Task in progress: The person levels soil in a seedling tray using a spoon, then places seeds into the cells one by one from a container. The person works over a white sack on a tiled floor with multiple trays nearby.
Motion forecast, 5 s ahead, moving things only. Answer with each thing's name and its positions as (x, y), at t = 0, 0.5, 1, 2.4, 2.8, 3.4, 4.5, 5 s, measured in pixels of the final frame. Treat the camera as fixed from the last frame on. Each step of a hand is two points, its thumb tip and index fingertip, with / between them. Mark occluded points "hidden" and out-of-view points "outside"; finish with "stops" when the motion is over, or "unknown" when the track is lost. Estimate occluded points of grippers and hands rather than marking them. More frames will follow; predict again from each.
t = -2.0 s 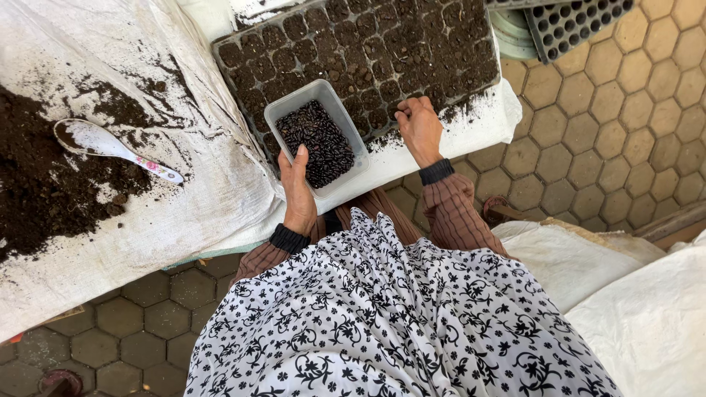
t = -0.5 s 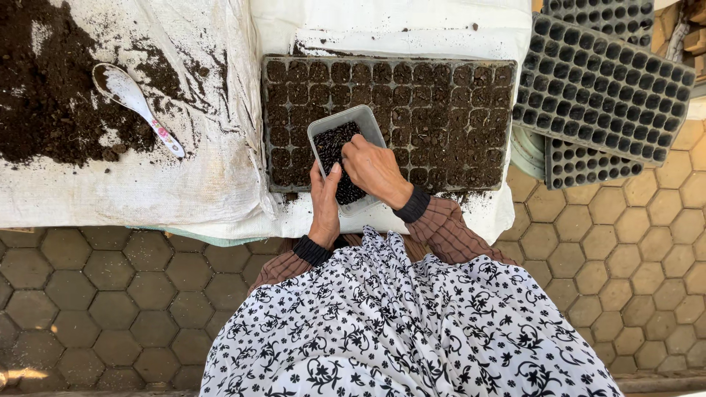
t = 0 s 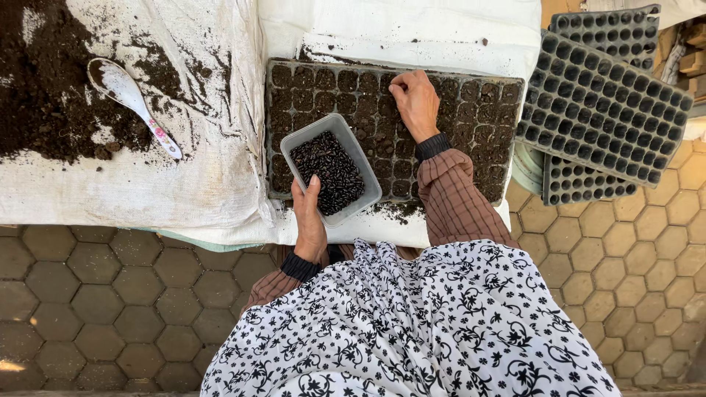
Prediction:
clear plastic container of black seeds: (331, 169) (325, 164) (333, 155) (337, 155) (335, 161) (347, 162) (349, 173) (330, 177)
left hand: (314, 180)/(305, 165) (307, 176)/(303, 163) (313, 163)/(313, 151) (318, 160)/(307, 144) (319, 168)/(312, 153) (332, 168)/(318, 152) (333, 180)/(326, 166) (315, 187)/(300, 173)
right hand: (394, 87)/(396, 86) (394, 82)/(397, 81) (402, 83)/(408, 87) (432, 122)/(432, 117) (428, 119)/(429, 117) (439, 122)/(438, 121) (407, 145)/(407, 141) (410, 125)/(409, 122)

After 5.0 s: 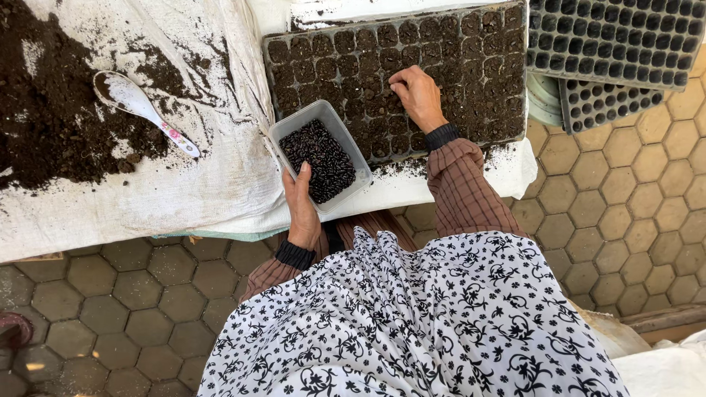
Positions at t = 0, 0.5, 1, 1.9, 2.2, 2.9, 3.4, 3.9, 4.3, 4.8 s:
clear plastic container of black seeds: (320, 154) (321, 153) (346, 157) (356, 159) (353, 153) (344, 156) (353, 159) (369, 166) (362, 154) (357, 150)
left hand: (305, 167)/(291, 157) (305, 165)/(298, 152) (332, 166)/(318, 152) (343, 165)/(332, 150) (342, 161)/(325, 150) (331, 163)/(320, 151) (342, 166)/(328, 151) (358, 171)/(345, 155) (351, 162)/(339, 147) (345, 160)/(333, 146)
right hand: (396, 85)/(395, 82) (393, 87)/(396, 85) (352, 154)/(350, 141) (363, 162)/(361, 154) (366, 154)/(366, 148) (414, 115)/(415, 114) (385, 157)/(385, 150) (370, 176)/(371, 170) (436, 135)/(437, 132) (433, 128)/(433, 127)

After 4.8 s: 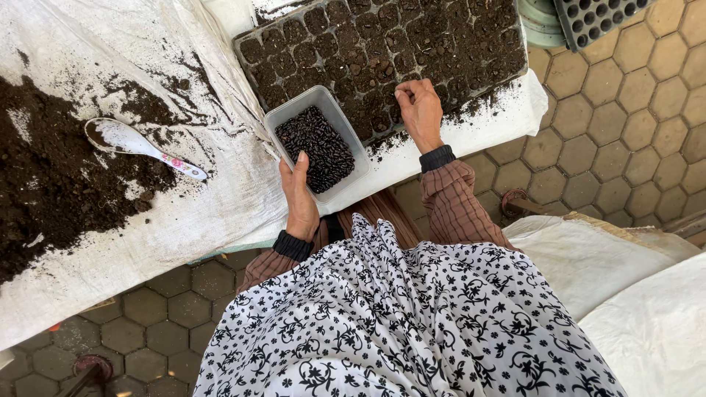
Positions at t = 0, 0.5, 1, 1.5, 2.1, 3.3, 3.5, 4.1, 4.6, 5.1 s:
clear plastic container of black seeds: (317, 142) (314, 147) (338, 157) (342, 154) (323, 150) (322, 145) (309, 137) (269, 141) (270, 140) (277, 139)
left hand: (302, 157)/(294, 144) (301, 161)/(287, 148) (327, 168)/(312, 153) (330, 165)/(316, 150) (309, 162)/(298, 149) (302, 154)/(293, 144) (290, 149)/(286, 139) (251, 160)/(251, 145) (251, 158)/(251, 145) (264, 154)/(259, 142)
right hand: (398, 93)/(398, 92) (393, 91)/(397, 91) (342, 164)/(342, 156) (359, 158)/(359, 152) (405, 111)/(405, 110) (314, 132)/(314, 127) (298, 129)/(298, 124) (307, 23)/(309, 20) (310, 25)/(313, 18) (276, 137)/(267, 124)

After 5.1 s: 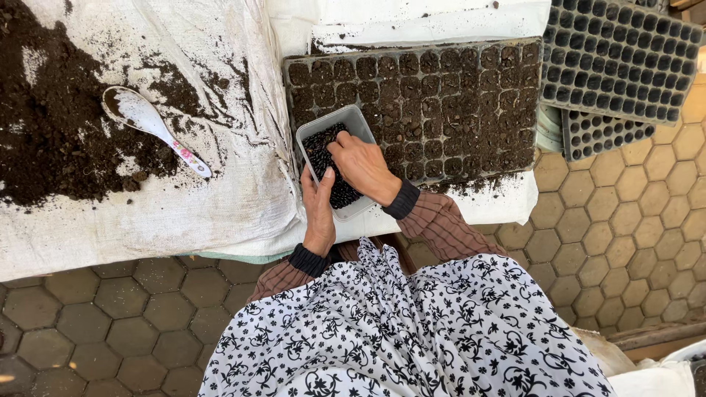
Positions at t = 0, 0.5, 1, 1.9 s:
right hand: (335, 157)/(331, 142) (405, 70)/(402, 65) (400, 75)/(399, 72) (350, 176)/(351, 170)

